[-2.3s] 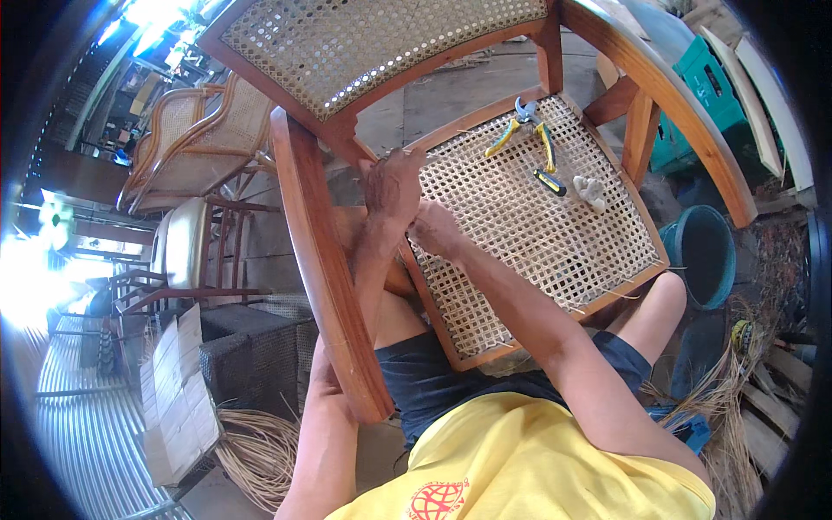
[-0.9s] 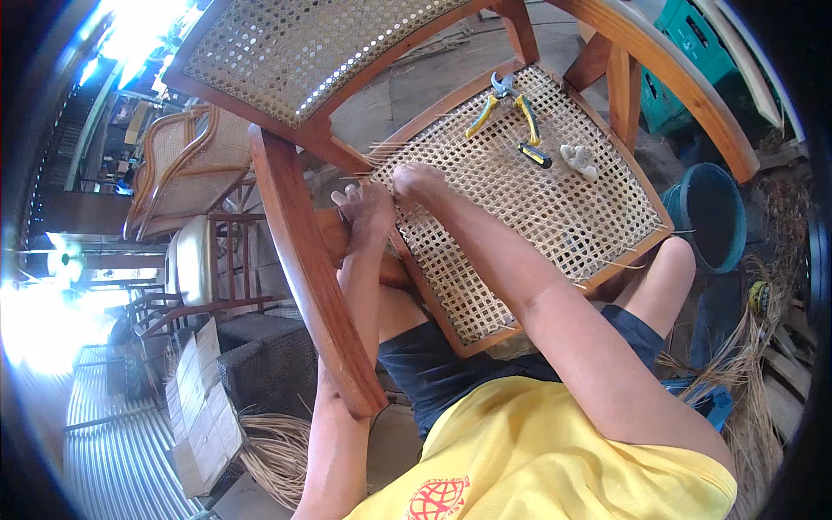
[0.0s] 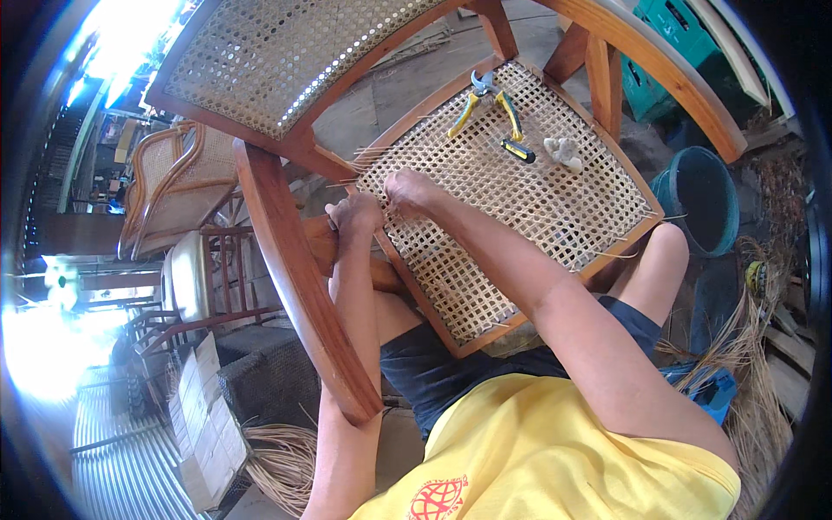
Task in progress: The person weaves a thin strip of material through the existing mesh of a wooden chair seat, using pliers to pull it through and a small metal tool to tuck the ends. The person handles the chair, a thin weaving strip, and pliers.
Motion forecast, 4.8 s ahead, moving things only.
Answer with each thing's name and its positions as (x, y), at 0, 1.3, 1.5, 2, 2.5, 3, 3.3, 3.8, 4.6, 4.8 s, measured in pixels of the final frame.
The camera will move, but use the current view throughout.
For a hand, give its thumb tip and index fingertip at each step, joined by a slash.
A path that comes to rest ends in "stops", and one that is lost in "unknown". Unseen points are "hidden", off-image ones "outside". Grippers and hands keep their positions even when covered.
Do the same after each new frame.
small flat metal blade: hidden hidden hidden hidden hidden (367, 188) (374, 197) (373, 197) (392, 197) (395, 192)
left hand: (367, 221)/(365, 216) (364, 222)/(361, 218) (364, 222)/(355, 211) (368, 225)/(355, 214) (363, 225)/(348, 206) (366, 196)/(354, 198) (364, 209)/(359, 208) (363, 215)/(357, 212) (384, 210)/(380, 213) (388, 211)/(385, 213)

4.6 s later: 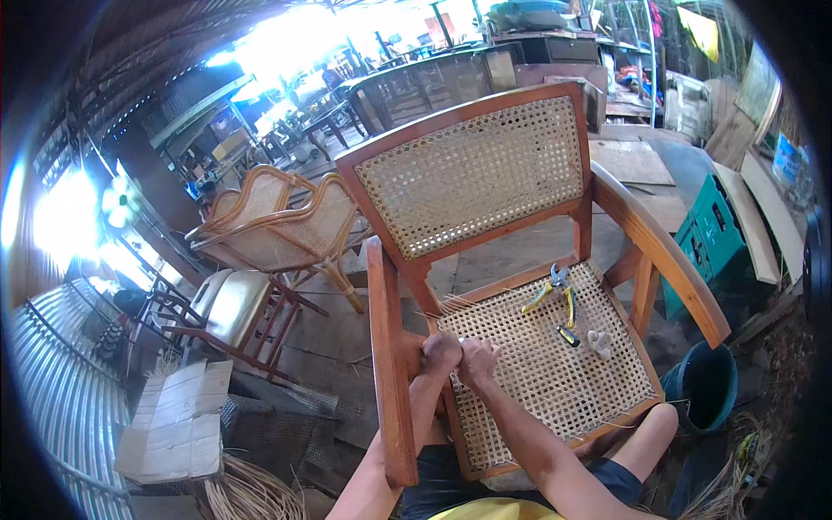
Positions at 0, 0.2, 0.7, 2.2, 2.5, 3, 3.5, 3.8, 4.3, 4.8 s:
yellow and green pliers: (556, 286) (556, 286) (556, 286) (556, 286) (556, 286) (556, 286) (555, 282) (563, 279) (551, 286) (478, 380)
small flat metal blade: (460, 341) (461, 338) (450, 324) (471, 378) (462, 418) (471, 378) (466, 382) (517, 389) stops
left hand: (451, 348)/(445, 349) (451, 350)/(446, 350) (450, 342)/(444, 340) (479, 381)/(473, 371) (469, 420)/(466, 417) (476, 389)/(470, 380) (477, 393)/(468, 380) (526, 394)/(513, 379) (423, 417)/(432, 416) (416, 338)/(418, 334)
right hand: (453, 360)/(459, 351) (457, 358)/(464, 351) (455, 348)/(457, 342) (472, 360)/(479, 337) (527, 405)/(541, 379) (559, 322)/(571, 306) (531, 296)/(561, 283) (534, 293)/(569, 275) (547, 293)/(543, 285) (464, 390)/(482, 374)

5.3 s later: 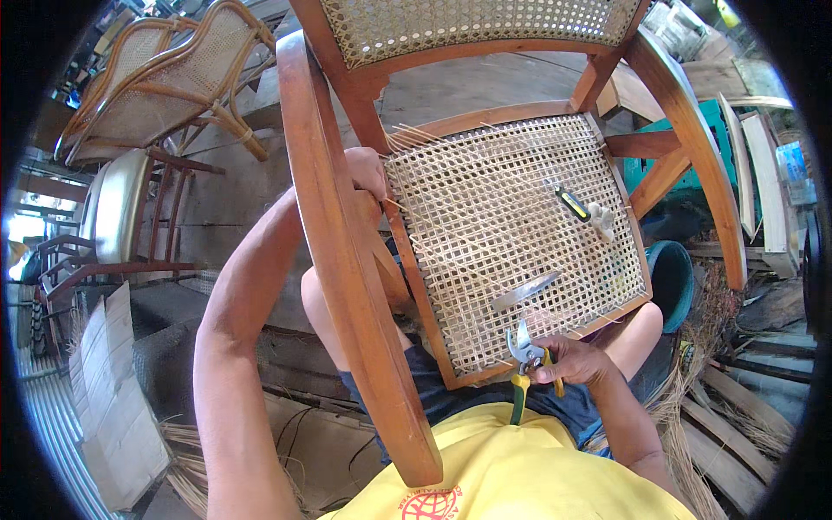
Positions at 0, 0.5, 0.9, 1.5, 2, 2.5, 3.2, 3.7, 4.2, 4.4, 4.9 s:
yellow and green pliers: (526, 360) (478, 298) (436, 249) (423, 246) (418, 239) (412, 241) (410, 241) (408, 237) (481, 178) (502, 177) (502, 177)
left hand: (381, 202)/(381, 196) (387, 199)/(385, 198) (383, 198)/(381, 198) (385, 195)/(383, 198) (388, 196)/(385, 199) (388, 194)/(386, 196) (383, 199)/(382, 199) (379, 195)/(376, 196) (385, 205)/(395, 195) (380, 206)/(393, 197) (384, 213)/(398, 206)
right hand: (538, 381)/(515, 369) (494, 300)/(458, 311) (452, 237)/(416, 250) (437, 236)/(411, 246) (433, 232)/(409, 241) (408, 244)/(401, 249) (403, 238)/(401, 250) (405, 241)/(401, 244) (469, 205)/(492, 169) (424, 216)/(432, 195) (400, 211)/(407, 207)

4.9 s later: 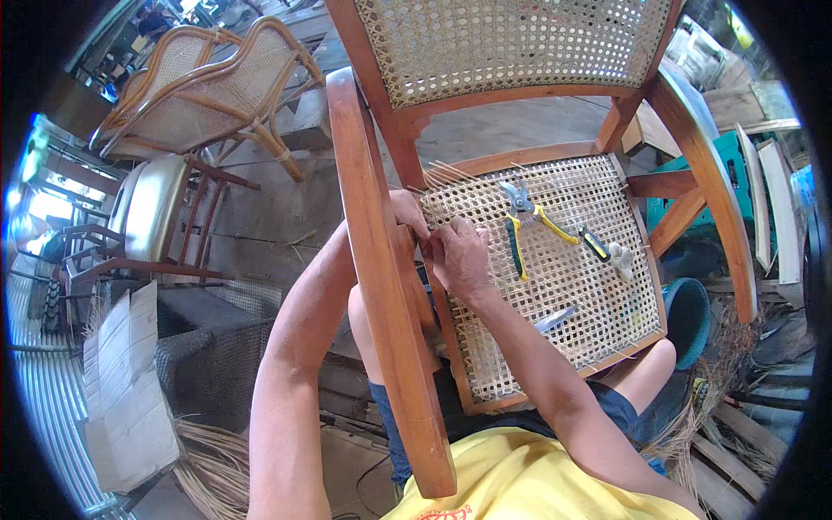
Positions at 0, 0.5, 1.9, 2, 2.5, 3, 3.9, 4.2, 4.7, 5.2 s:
yellow and green pliers: (526, 217) (526, 217) (526, 217) (526, 217) (526, 217) (526, 217) (526, 217) (531, 207) (669, 395) (612, 418)
thin rattan weaving strip: hidden hidden hidden hidden hidden hidden (638, 361) (638, 361) (638, 361) (623, 354)
left hand: (415, 245)/(428, 239) (415, 239)/(421, 233) (414, 229)/(412, 221) (401, 232)/(398, 231) (395, 256)/(396, 258) (401, 307)/(413, 304) (521, 323)/(516, 307) (528, 334)/(526, 319) (604, 328)/(597, 318) (621, 359)/(624, 343)
right hand: (430, 243)/(436, 240) (433, 246)/(439, 239) (438, 235)/(438, 230) (443, 238)/(439, 233) (434, 229)/(435, 230) (433, 228)/(434, 224) (501, 242)/(542, 203) (505, 238)/(523, 200) (644, 428)/(640, 392) (593, 446)/(603, 413)

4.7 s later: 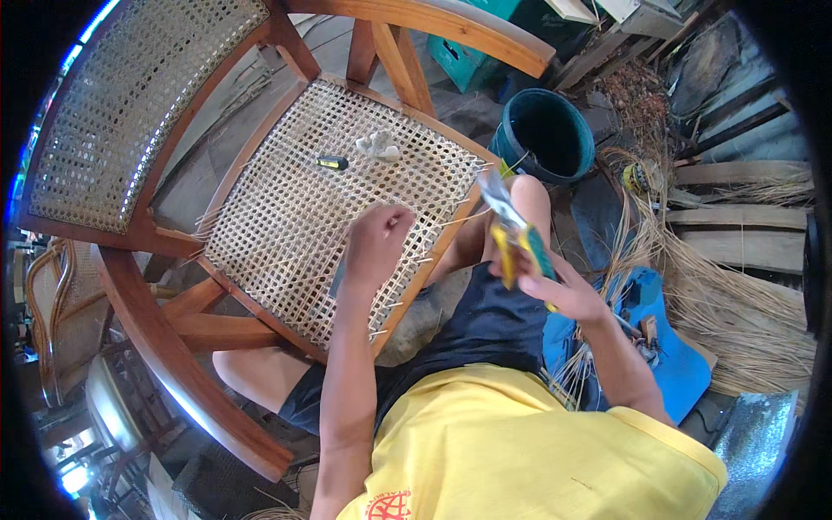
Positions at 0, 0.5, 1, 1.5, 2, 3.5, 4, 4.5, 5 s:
yellow and green pliers: (512, 227) (499, 289) (500, 269) (488, 242) (540, 242) (338, 148) stops
small flat metal blade: (338, 277) (338, 277) (338, 277) (338, 277) (338, 277) (338, 277) (338, 277) (338, 277) (350, 258)
thin rattan weaving strip: (465, 218) (461, 221) (500, 195) (502, 203) (482, 162) (399, 273) (428, 243) (396, 275) (437, 292)
left hand: (412, 218)/(404, 214) (480, 222)/(474, 206) (494, 218)/(485, 206) (501, 219)/(492, 207) (474, 192)/(461, 198) (370, 283)/(368, 267) (281, 270)/(299, 270) (298, 280)/(304, 280) (365, 270)/(351, 260)
right hand: (522, 283)/(496, 246) (506, 329)/(501, 286) (513, 303)/(507, 281) (503, 274)/(497, 249) (568, 288)/(537, 238) (417, 272)/(410, 272) (572, 217)/(575, 219) (623, 228)/(631, 224) (457, 295)/(449, 284)

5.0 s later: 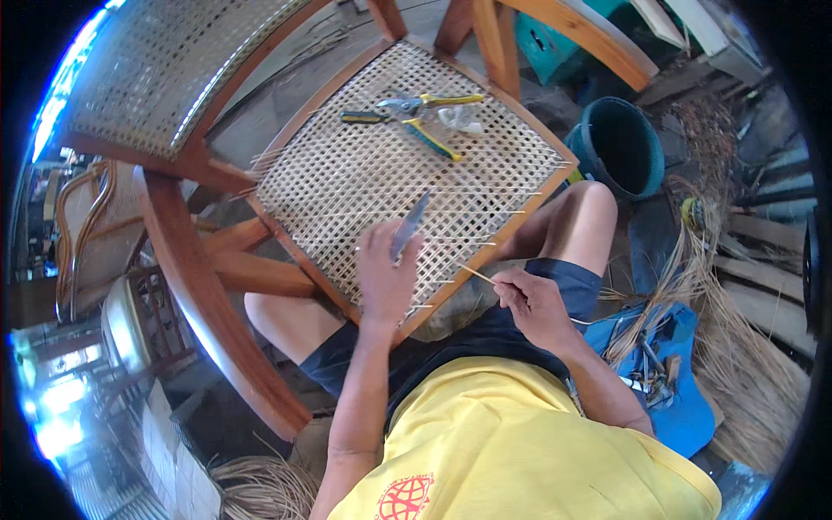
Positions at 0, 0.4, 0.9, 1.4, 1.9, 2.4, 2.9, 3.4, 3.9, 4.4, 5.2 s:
small flat metal blade: (410, 226) (437, 230) (469, 236) (479, 235) (480, 235) (478, 236) (478, 240) (471, 241) (465, 242) (474, 221) hidden
thin rattan weaving strip: (491, 279) (588, 212) (526, 218) (512, 213) (503, 210) (499, 210) (497, 209) (557, 183) (557, 187) (538, 211) (562, 238)
left hand: (420, 241)/(407, 228) (403, 227)/(397, 225) (453, 240)/(449, 246) (471, 238)/(457, 240) (469, 240)/(460, 243) (467, 238)/(456, 243) (469, 239)/(455, 243) (469, 238)/(452, 239) (465, 242)/(449, 251) (470, 230)/(455, 236) outside
right hand: (507, 286)/(501, 273) (601, 226)/(596, 212) (532, 216)/(529, 211) (522, 213)/(520, 207) (510, 211)/(509, 208) (504, 211)/(503, 210) (501, 215)/(502, 213) (497, 216)/(499, 212) (500, 227)/(500, 221) (567, 202)/(568, 200) (628, 237)/(631, 241)

